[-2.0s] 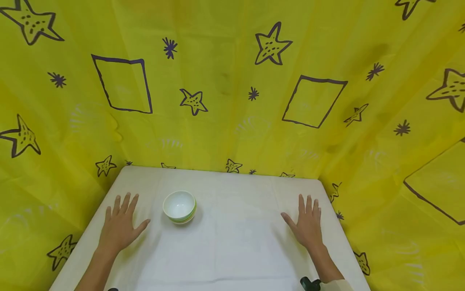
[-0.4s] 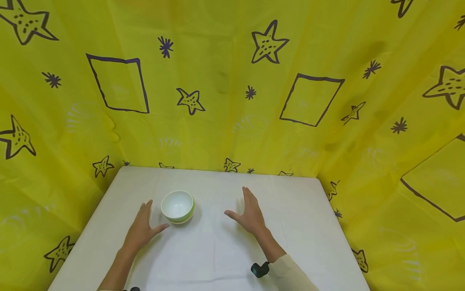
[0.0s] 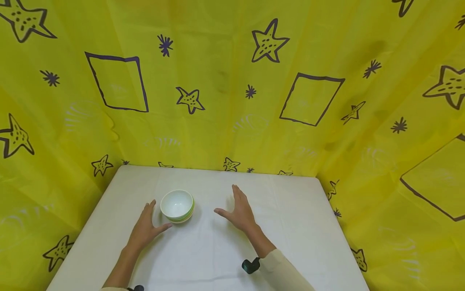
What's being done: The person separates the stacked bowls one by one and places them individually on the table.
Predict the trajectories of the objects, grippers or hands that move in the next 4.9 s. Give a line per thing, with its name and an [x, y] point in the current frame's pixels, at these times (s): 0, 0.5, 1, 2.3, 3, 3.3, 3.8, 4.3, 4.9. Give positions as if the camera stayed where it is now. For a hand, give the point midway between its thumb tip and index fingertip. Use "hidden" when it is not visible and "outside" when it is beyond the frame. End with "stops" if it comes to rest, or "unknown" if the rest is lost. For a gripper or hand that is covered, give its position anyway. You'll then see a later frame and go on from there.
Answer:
white bowl: [177, 205] [177, 205] [177, 205] [176, 204] [176, 202] [179, 199] [188, 193] [203, 190] [210, 199]
left hand: [165, 215] [168, 213] [173, 212] [177, 211] stops
right hand: [227, 198] [215, 197] [205, 194] [183, 204] [180, 206] [181, 202] [191, 194] [205, 192] [213, 200]

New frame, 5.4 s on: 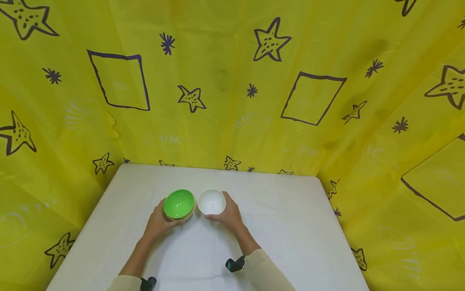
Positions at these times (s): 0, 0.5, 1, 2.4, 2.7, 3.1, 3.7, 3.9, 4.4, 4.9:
green bowl: [179, 204] [179, 204] [179, 204] [177, 204] [178, 204] [178, 203] [181, 197] [183, 195] [196, 190] [207, 191]
right hand: [215, 204] [214, 206] [213, 203] [183, 207] [182, 207] [182, 206] [185, 199] [187, 197] [199, 192] [210, 192]

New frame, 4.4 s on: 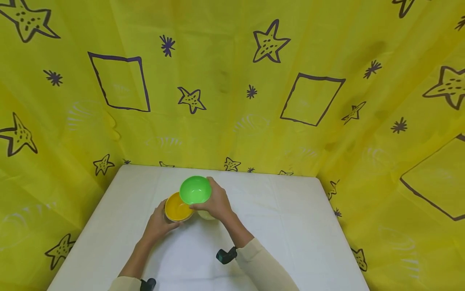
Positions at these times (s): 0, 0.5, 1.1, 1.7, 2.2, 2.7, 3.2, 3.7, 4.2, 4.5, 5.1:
green bowl: [195, 191] [206, 191] [225, 194] [238, 198] [239, 203] stops
right hand: [199, 193] [210, 193] [229, 196] [241, 201] [243, 205] [243, 209] [247, 208] [230, 200] [209, 196] [198, 198] [188, 205]

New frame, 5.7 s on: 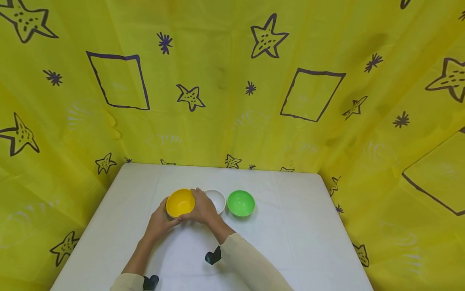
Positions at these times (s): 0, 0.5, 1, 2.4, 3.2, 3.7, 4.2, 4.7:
yellow bowl: [180, 203] [182, 199] [186, 197] [225, 188] [249, 189] [263, 192] [269, 198] [270, 204]
right hand: [188, 203] [188, 199] [193, 197] [232, 190] [256, 191] [268, 194] [273, 201] [274, 208]

